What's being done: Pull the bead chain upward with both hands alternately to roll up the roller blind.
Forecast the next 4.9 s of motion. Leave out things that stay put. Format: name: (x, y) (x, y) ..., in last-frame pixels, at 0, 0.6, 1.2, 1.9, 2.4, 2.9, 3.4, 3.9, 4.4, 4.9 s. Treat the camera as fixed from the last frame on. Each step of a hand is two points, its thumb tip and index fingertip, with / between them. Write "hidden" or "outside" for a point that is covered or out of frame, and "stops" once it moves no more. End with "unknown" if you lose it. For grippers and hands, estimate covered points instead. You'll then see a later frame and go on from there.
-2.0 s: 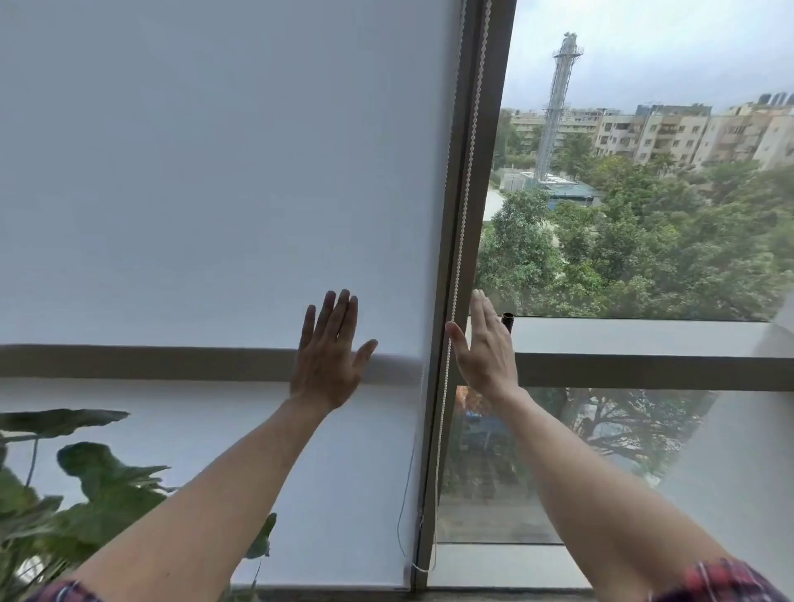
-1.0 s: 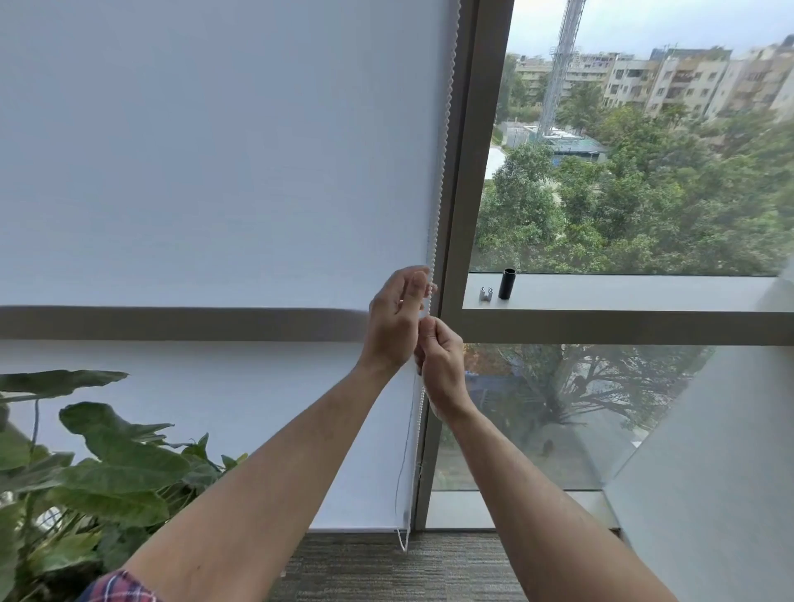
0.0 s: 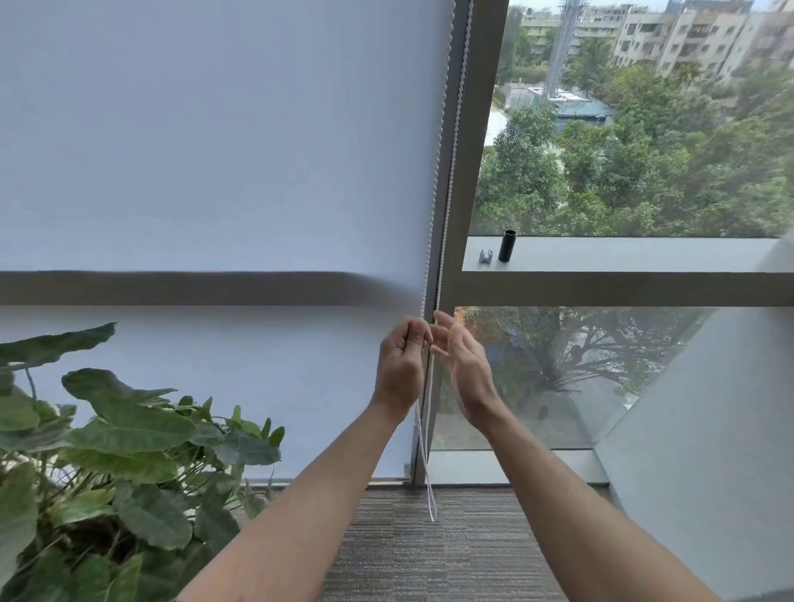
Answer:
white bead chain: (426, 304) (444, 299) (441, 328) (435, 323) (428, 332) (464, 306) (455, 330) (446, 324) stops
white roller blind: (217, 238) (230, 246) (229, 254) (232, 250) (227, 248) (251, 250) (248, 247) (249, 240) (238, 232) (239, 236)
left hand: (420, 329)/(428, 346) (433, 407)/(439, 426) (406, 368)/(428, 353) (434, 339)/(453, 361) (426, 383)/(437, 402) (453, 392)/(458, 414) (425, 363)/(444, 356) (443, 341)/(462, 360) (433, 396)/(445, 412) (436, 425)/(446, 450)
right hand: (449, 325)/(429, 317) (445, 312)/(420, 339) (438, 348)/(422, 377) (422, 408)/(419, 435) (444, 374)/(435, 345) (460, 318)/(442, 346) (449, 353)/(438, 380) (433, 414)/(423, 440) (449, 337)/(419, 343) (441, 354)/(427, 387)

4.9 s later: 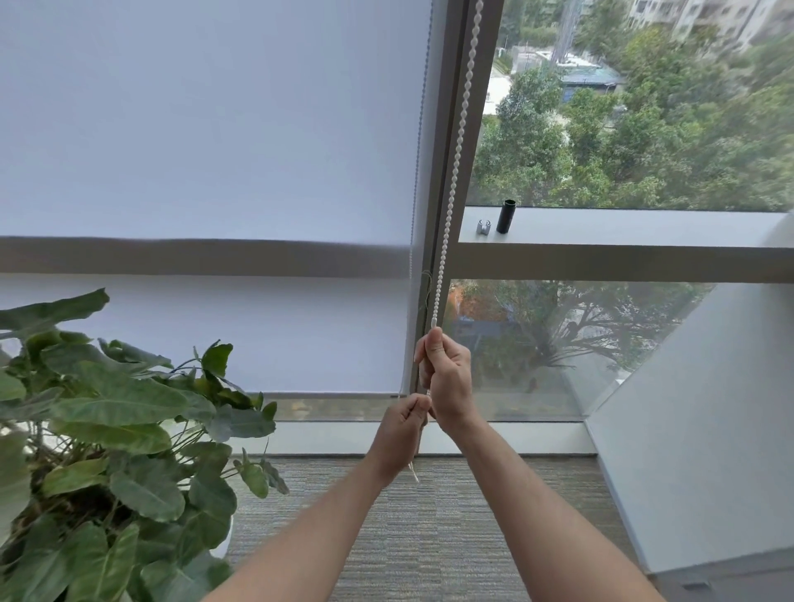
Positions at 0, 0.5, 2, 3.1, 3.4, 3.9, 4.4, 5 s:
white bead chain: (439, 298) (444, 306) (446, 266) (425, 279) (434, 271) (441, 277) (432, 281) (425, 288)
white roller blind: (213, 196) (212, 199) (202, 181) (206, 167) (207, 158) (217, 147) (213, 139) (213, 140)
left hand: (427, 397)/(436, 422) (415, 333)/(432, 327) (428, 364)/(435, 389) (423, 304)/(436, 324) (422, 350)/(434, 368) (429, 401)/(432, 422) (431, 305)/(454, 311) (421, 347)/(435, 369)
right hand: (433, 326)/(417, 359) (436, 344)/(427, 375) (441, 279)/(426, 311) (428, 353)/(414, 338) (442, 279)/(410, 287) (434, 325)/(424, 363) (420, 372)/(413, 401) (448, 304)/(430, 299)

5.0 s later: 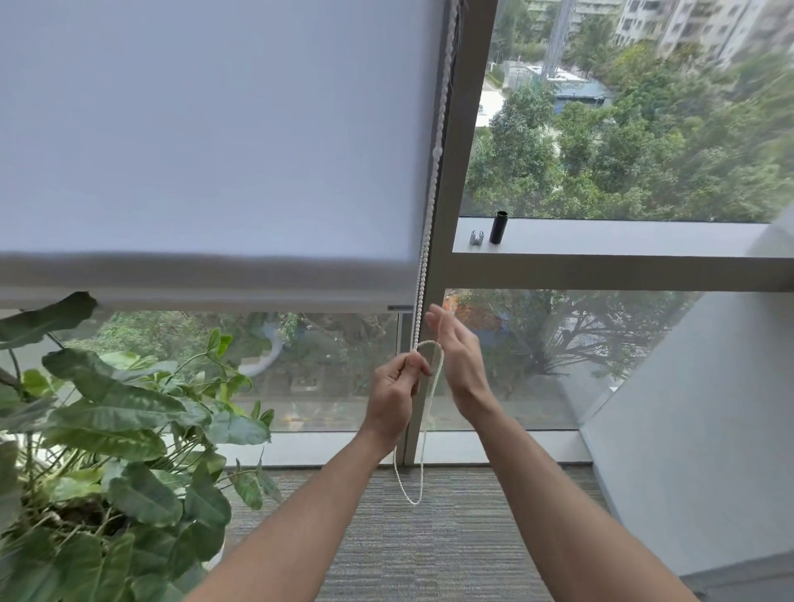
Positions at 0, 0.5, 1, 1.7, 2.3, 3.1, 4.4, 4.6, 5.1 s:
white bead chain: (421, 298) (432, 280) (421, 277) (433, 240) (446, 185) (440, 147) (451, 74) outside (434, 38)
white roller blind: (213, 154) (215, 139) (208, 109) (181, 46) outside outside outside outside outside
left hand: (416, 355)/(430, 377) (416, 404)/(432, 423) (397, 304)/(422, 299) (421, 341)/(435, 362) (402, 292)/(425, 288) (436, 187)/(462, 208) outside/(524, 11) outside/(517, 56) (428, 157)/(446, 209)
right hand: (443, 313)/(426, 308) (433, 293)/(414, 327) (414, 341)/(405, 371) (463, 208)/(423, 209) (442, 195)/(411, 228) (470, 159)/(426, 161) (433, 217)/(406, 273) (439, 215)/(419, 263) outside

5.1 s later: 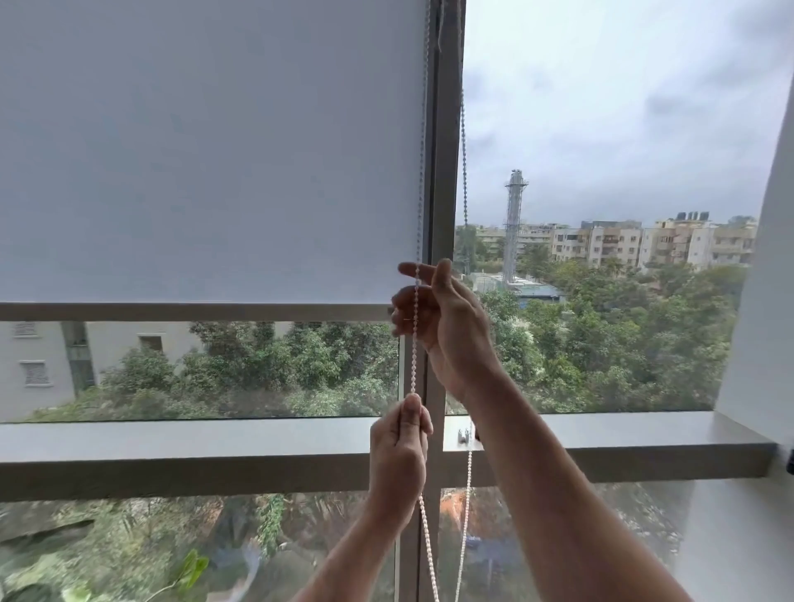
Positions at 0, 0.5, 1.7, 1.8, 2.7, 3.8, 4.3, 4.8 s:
white bead chain: (414, 335) (438, 311) (430, 299) (427, 285) (432, 210) (439, 135) (427, 149) (426, 95)
white roller blind: (211, 159) (210, 131) (199, 52) (197, 50) outside outside outside outside
left hand: (415, 398)/(430, 432) (373, 421)/(422, 452) (426, 366)/(446, 390) (424, 366)/(444, 390) (420, 138)/(456, 148) (398, 240)/(438, 262) (428, 8)/(465, 38) (420, 119)/(451, 138)
right hand: (440, 263)/(402, 271) (438, 332)/(410, 357) (439, 203)/(403, 218) (435, 200)/(403, 223) (432, 277)/(400, 310) (447, 90)/(414, 136) (422, 177)/(399, 223) (483, 155)/(427, 185)

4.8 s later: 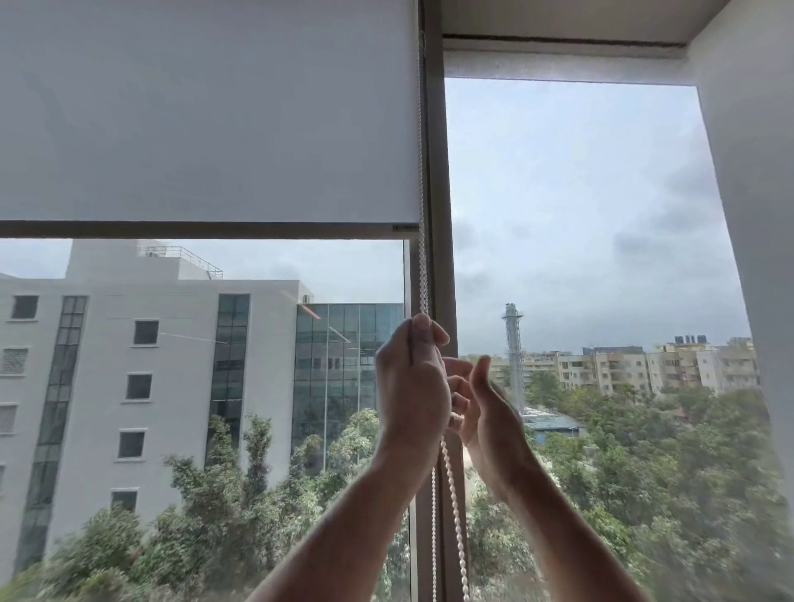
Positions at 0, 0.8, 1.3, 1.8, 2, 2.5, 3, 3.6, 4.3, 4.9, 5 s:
white bead chain: (424, 310) (439, 288) (436, 299) (433, 272) (447, 282) (435, 249) (420, 246) (445, 211) (446, 165) (428, 194) (429, 193)
white roller blind: (208, 119) (227, 103) (223, 80) (191, 17) (187, 7) (197, 2) outside outside outside outside outside
left hand: (420, 327)/(449, 345) (408, 380)/(440, 399) (422, 214)/(453, 230) (432, 307)/(468, 332) (448, 363)/(478, 392) (385, 284)/(424, 306) (408, 173)/(435, 182) (438, 235)/(472, 252) (384, 253)/(425, 268) (424, 162)/(448, 175) (422, 164)/(449, 191)
right hand: (479, 353)/(430, 371) (438, 285)/(411, 314) (431, 325)/(411, 360) (470, 239)/(419, 277) (439, 190)/(411, 215) (442, 203)/(407, 233) (418, 291)/(396, 331) (475, 174)/(438, 209) (447, 184)/(414, 192) (425, 284)/(402, 321) (440, 283)/(407, 324)

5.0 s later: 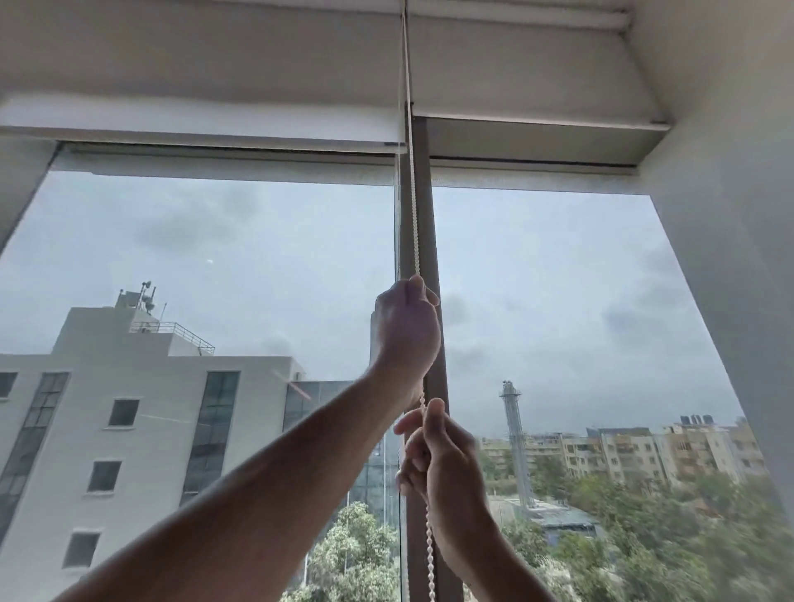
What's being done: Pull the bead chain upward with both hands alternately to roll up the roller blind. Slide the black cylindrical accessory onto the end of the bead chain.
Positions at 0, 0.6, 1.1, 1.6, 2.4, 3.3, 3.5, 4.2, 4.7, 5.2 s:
white bead chain: (418, 310) (419, 315) (431, 293) (424, 314) (420, 337) (432, 560) outside outside outside outside
white roller blind: (202, 76) (190, 61) (190, 46) (192, 37) (203, 54) hidden hidden hidden hidden hidden
left hand: (411, 285)/(436, 310) (419, 363)/(445, 398) (390, 383)/(420, 422) (419, 283)/(442, 280) (419, 338)/(438, 343) (441, 569)/(444, 553) outside outside outside outside
right hand: (430, 396)/(397, 439) (428, 246)/(401, 266) (435, 321)/(404, 301) (424, 357)/(402, 385) (422, 411)/(397, 434) outside outside outside outside outside

